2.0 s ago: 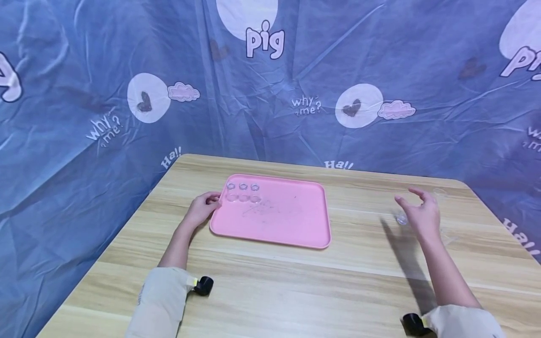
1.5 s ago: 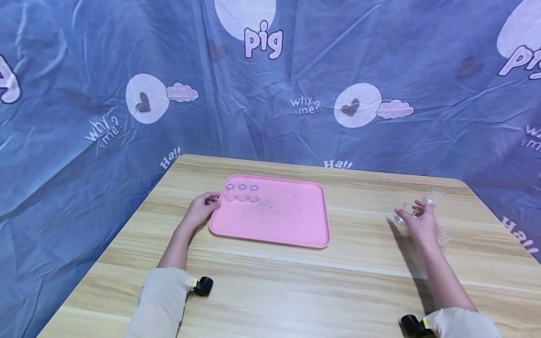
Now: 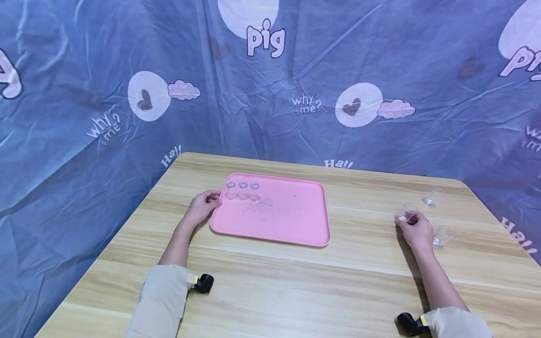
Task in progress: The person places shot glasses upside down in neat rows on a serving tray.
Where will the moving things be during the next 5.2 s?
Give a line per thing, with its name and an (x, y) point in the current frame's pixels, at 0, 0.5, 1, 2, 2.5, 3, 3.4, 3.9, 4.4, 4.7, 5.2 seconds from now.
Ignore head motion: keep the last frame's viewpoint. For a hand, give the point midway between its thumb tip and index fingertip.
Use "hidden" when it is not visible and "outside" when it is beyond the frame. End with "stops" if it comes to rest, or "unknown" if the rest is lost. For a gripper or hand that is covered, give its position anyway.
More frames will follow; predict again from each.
clear shot glass: (406, 213) (398, 211) (379, 202) (337, 187) (316, 184) (298, 181) (288, 183) (278, 184) (276, 187) (277, 188) (277, 191)
right hand: (412, 220) (406, 217) (383, 205) (343, 191) (321, 188) (302, 186) (291, 188) (282, 192) (286, 191) (288, 189) (281, 186)

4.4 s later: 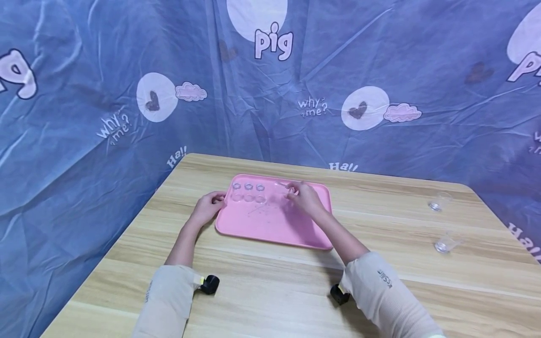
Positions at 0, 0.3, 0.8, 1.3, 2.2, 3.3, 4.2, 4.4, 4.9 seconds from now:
clear shot glass: (281, 189) (282, 190) (282, 193) (277, 194) (271, 194) stops
right hand: (292, 193) (293, 191) (287, 187) (280, 189) (274, 189) (324, 181) (424, 198) (439, 204) (460, 222)

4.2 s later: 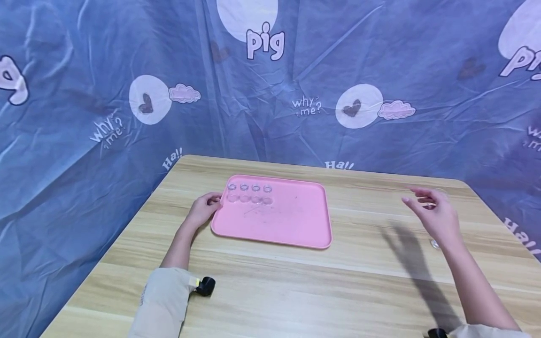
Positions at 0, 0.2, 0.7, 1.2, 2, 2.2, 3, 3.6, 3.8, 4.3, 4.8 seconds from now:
clear shot glass: (436, 242) (436, 242) (436, 242) (444, 237) (444, 238) (444, 238) (435, 234) (417, 228) (411, 225) (394, 214) (374, 205)
right hand: (417, 196) (433, 201) (454, 219) (446, 234) (449, 241) (450, 241) (438, 237) (421, 230) (416, 227) (399, 217) (378, 208)

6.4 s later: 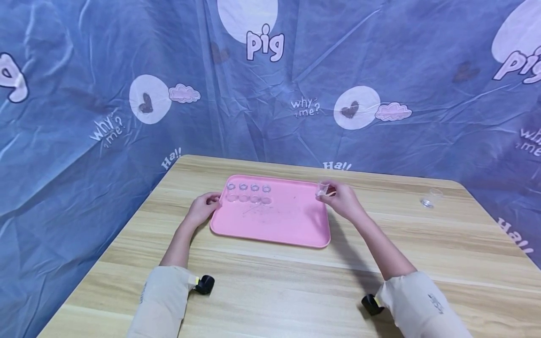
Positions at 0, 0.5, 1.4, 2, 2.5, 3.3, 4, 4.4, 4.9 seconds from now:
clear shot glass: (322, 191) (308, 188) (293, 190) (290, 192) (285, 192) (278, 195) stops
right hand: (325, 193) (310, 189) (299, 194) (297, 192) (288, 188) (281, 191) (287, 186) (310, 182) (349, 178)

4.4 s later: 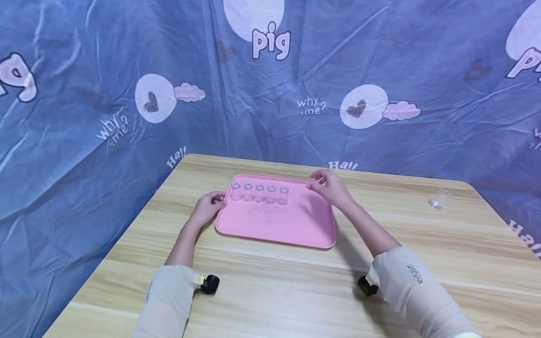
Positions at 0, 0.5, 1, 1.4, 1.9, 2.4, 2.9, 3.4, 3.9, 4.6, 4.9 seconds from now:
clear shot glass: (439, 199) (439, 199) (439, 199) (439, 199) (439, 199) (441, 198) (441, 200) (438, 200) (434, 199) (421, 195) (409, 192)
right hand: (316, 182) (355, 178) (400, 179) (434, 184) (458, 190) (453, 195) (446, 202) (443, 205) (441, 202) (427, 198) (414, 196)

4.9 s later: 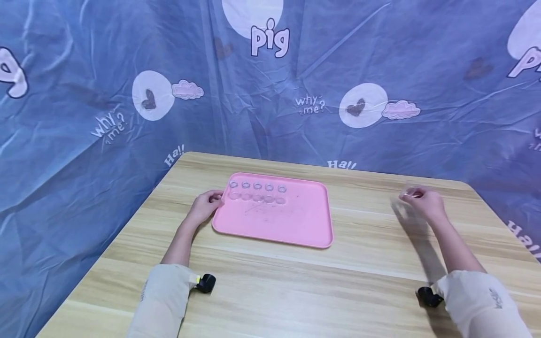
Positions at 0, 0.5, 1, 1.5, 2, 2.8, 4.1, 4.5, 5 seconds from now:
clear shot glass: (407, 192) (388, 188) (369, 187) (353, 187) (339, 188) (323, 187) (304, 190) (302, 193) (298, 194)
right hand: (413, 196) (392, 190) (373, 188) (356, 188) (342, 189) (326, 191) (313, 188) (311, 189) (302, 190)

